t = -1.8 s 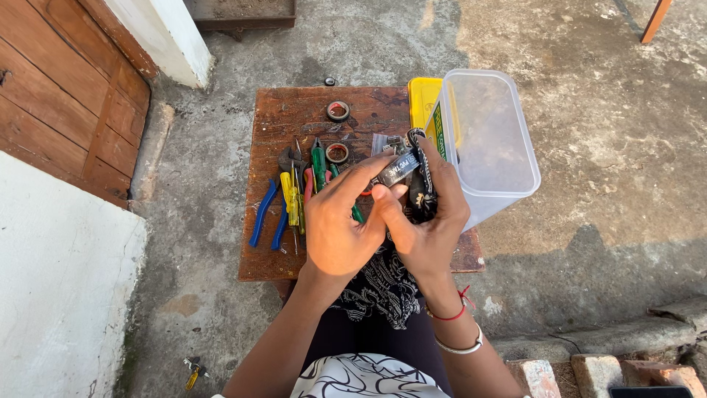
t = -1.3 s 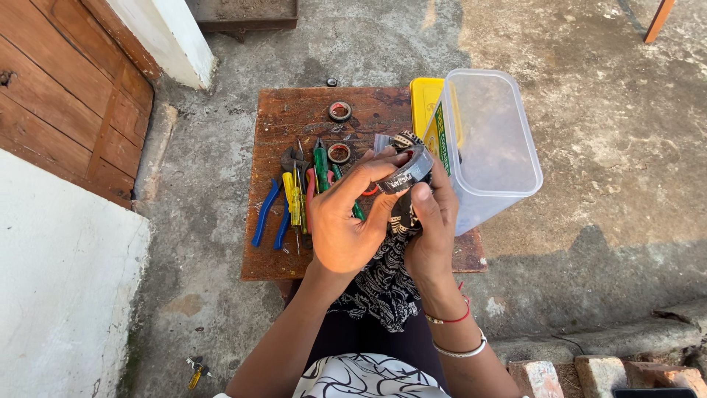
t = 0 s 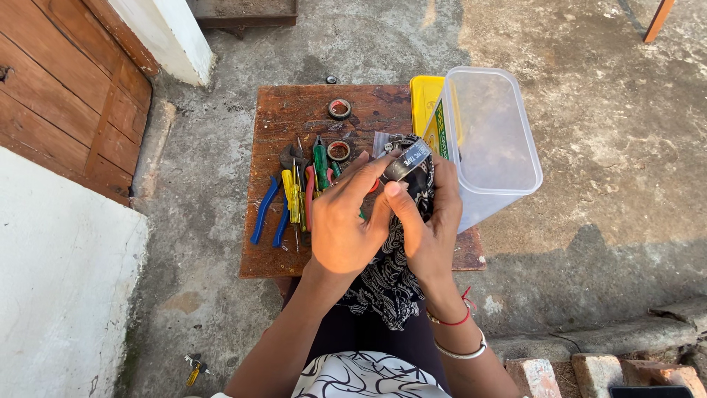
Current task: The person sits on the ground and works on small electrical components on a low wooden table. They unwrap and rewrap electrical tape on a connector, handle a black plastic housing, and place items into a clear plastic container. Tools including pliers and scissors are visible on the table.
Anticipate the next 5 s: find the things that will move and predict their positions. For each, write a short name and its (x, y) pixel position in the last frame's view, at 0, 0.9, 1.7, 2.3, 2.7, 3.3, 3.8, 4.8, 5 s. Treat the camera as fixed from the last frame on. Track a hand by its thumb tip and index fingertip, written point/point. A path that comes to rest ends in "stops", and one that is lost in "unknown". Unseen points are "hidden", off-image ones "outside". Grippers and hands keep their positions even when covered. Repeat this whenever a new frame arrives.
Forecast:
large dark tape roll with printed lettering: (407, 161) (402, 170) (409, 164) (388, 155) (393, 158) (398, 171) (395, 143) hidden hidden
black and white patterned cloth: (387, 274) (375, 278) (381, 278) (381, 276) (376, 277) (378, 278) (383, 284) (401, 263) (400, 264)
left hand: (396, 183)/(394, 152) (390, 184)/(400, 167) (401, 187)/(406, 174) (401, 181)/(355, 114) (397, 190)/(376, 129) (403, 200)/(387, 141) (408, 177)/(385, 112) (428, 140)/(444, 128) (440, 132)/(450, 124)
right hand: (391, 187)/(411, 152) (371, 195)/(421, 142) (389, 197)/(398, 165) (414, 183)/(416, 153) (401, 189)/(401, 167) (409, 190)/(406, 177) (440, 219)/(429, 228) (430, 227)/(424, 232) (429, 228)/(423, 233)

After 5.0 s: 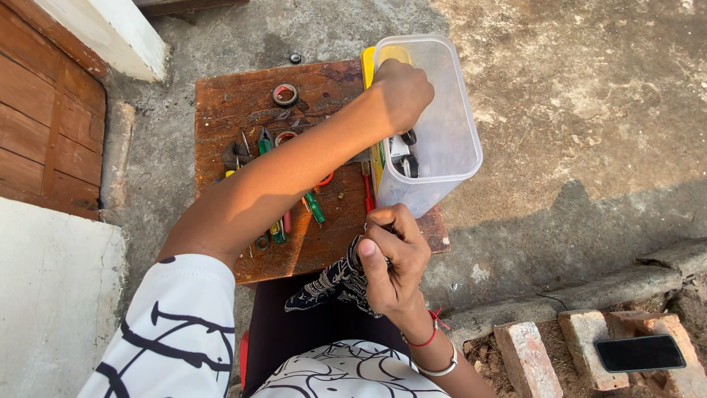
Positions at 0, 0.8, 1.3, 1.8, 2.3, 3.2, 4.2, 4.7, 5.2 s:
small black electrical tape roll: (285, 94) (285, 94) hidden hidden hidden (282, 171) (269, 197) (283, 196) (275, 195)
black and white patterned cloth: (340, 282) (325, 288) (312, 292) (308, 289) (306, 279) (293, 292) (299, 305) stops
left hand: (395, 119)/(404, 109) (436, 80)/(424, 72) (328, 67)/(333, 60) (320, 130)/(298, 87) (311, 130)/(306, 116) (288, 180)/(288, 162) (277, 205)/(285, 183) (288, 201)/(291, 184) (290, 199)/(294, 188)
right hand: (366, 241)/(366, 243) (344, 248)/(350, 253) (327, 256)/(335, 261) (321, 251)/(334, 258) (324, 236)/(332, 242) (298, 193)/(296, 167) (300, 195)/(284, 170) (299, 185)/(292, 157) (287, 189)/(282, 165)

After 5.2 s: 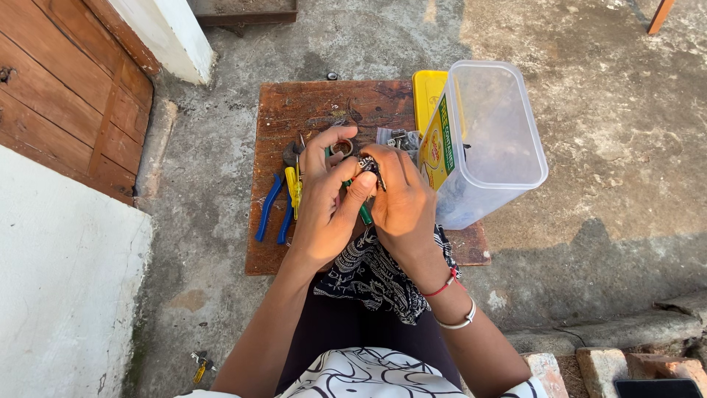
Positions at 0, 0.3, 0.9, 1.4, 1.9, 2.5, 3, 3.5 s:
small black electrical tape roll: (366, 171) (383, 171) (378, 172) (382, 165) (394, 176) (402, 177) (395, 171) (401, 183)
left hand: (376, 177)/(374, 170) (379, 190)/(379, 192) (372, 176)/(372, 198) (377, 171)/(379, 193) (375, 196)/(392, 209) (387, 191)/(392, 208) (387, 180)/(391, 205) (377, 197)/(407, 209)
right hand: (369, 170)/(370, 147) (380, 173)/(377, 163) (383, 174)/(380, 154) (384, 174)/(390, 147) (378, 180)/(382, 181) (389, 177)/(398, 155) (390, 178)/(403, 156) (389, 190)/(384, 189)

